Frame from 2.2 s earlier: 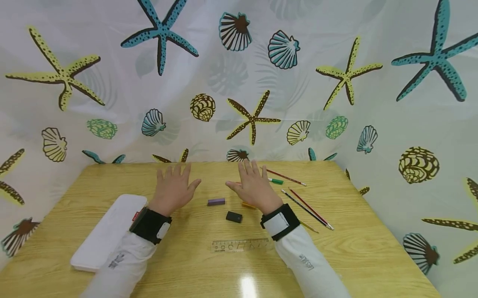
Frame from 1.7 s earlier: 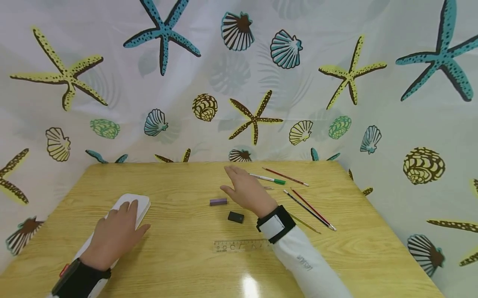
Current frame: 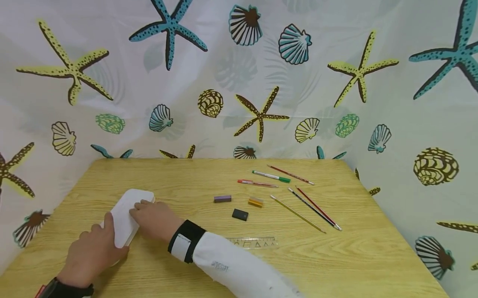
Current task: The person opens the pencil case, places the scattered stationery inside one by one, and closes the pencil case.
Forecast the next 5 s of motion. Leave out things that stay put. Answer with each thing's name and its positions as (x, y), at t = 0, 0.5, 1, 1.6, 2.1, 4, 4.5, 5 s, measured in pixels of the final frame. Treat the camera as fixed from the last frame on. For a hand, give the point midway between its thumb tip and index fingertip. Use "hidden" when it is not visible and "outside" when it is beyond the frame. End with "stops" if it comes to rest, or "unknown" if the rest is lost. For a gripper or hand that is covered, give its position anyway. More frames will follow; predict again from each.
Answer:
white plastic pencil case: (123, 222) (121, 224) (120, 222) (118, 222) (117, 222) (116, 226) (105, 223) (103, 223)
left hand: (126, 229) (124, 238) (126, 239) (124, 238) (124, 236) (107, 220) (82, 212) (56, 230)
right hand: (144, 216) (143, 219) (139, 223) (134, 225) (134, 218) (153, 194) (153, 199) (150, 194)

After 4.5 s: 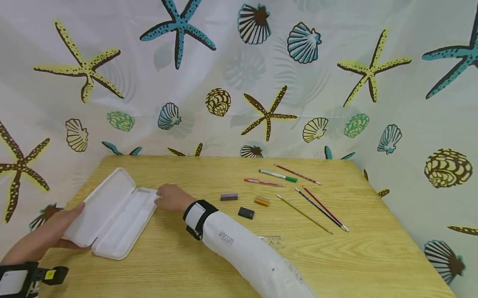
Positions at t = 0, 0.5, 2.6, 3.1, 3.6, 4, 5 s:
white plastic pencil case: (116, 218) (113, 218) (128, 206) (150, 195) (169, 186) (181, 181) (209, 172)
left hand: (94, 207) (69, 223) unknown
right hand: (161, 195) (158, 190) (178, 195) (193, 191) (207, 188) (217, 185) (241, 177)

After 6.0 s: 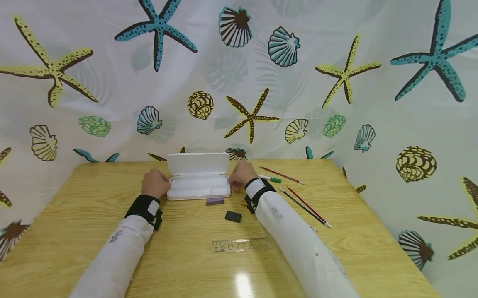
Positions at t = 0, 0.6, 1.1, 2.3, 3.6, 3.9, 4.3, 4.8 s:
right hand: (232, 179) (232, 177) (231, 201) (236, 234) (239, 240) stops

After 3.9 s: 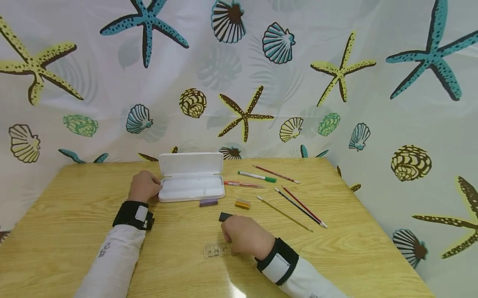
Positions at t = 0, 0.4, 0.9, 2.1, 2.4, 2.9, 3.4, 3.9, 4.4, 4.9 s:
clear plastic ruler: (226, 249) (226, 249) (226, 249) (230, 217) (216, 193) (196, 166) (185, 174) (183, 178) (182, 180) (182, 183)
right hand: (235, 242) (233, 243) (233, 242) (233, 211) (223, 188) (201, 166) (196, 170) (194, 175) stops

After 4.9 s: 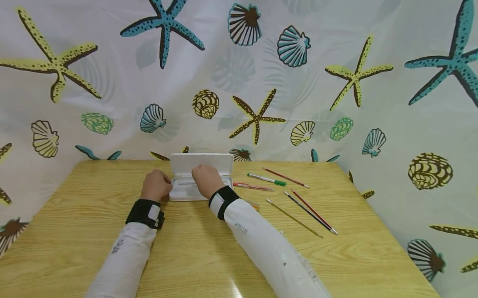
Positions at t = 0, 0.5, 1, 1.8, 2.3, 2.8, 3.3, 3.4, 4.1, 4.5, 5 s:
right hand: (202, 177) (201, 183) (195, 181) (209, 181) (231, 185) (232, 208) (232, 213) (232, 214) (233, 216) stops

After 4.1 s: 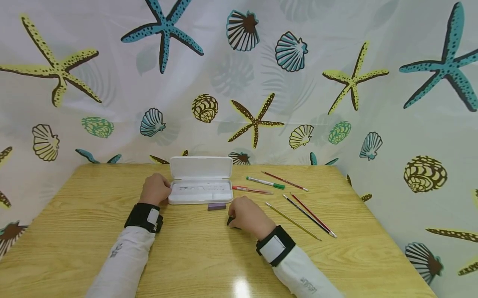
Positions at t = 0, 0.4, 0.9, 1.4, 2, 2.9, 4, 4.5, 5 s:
black eraser: (231, 221) (231, 221) (230, 221) (231, 221) (230, 207) (219, 191) (218, 195) (219, 195) hidden
right hand: (232, 219) (233, 220) (234, 220) (233, 220) (231, 207) (221, 190) (220, 194) (218, 191) (215, 197)

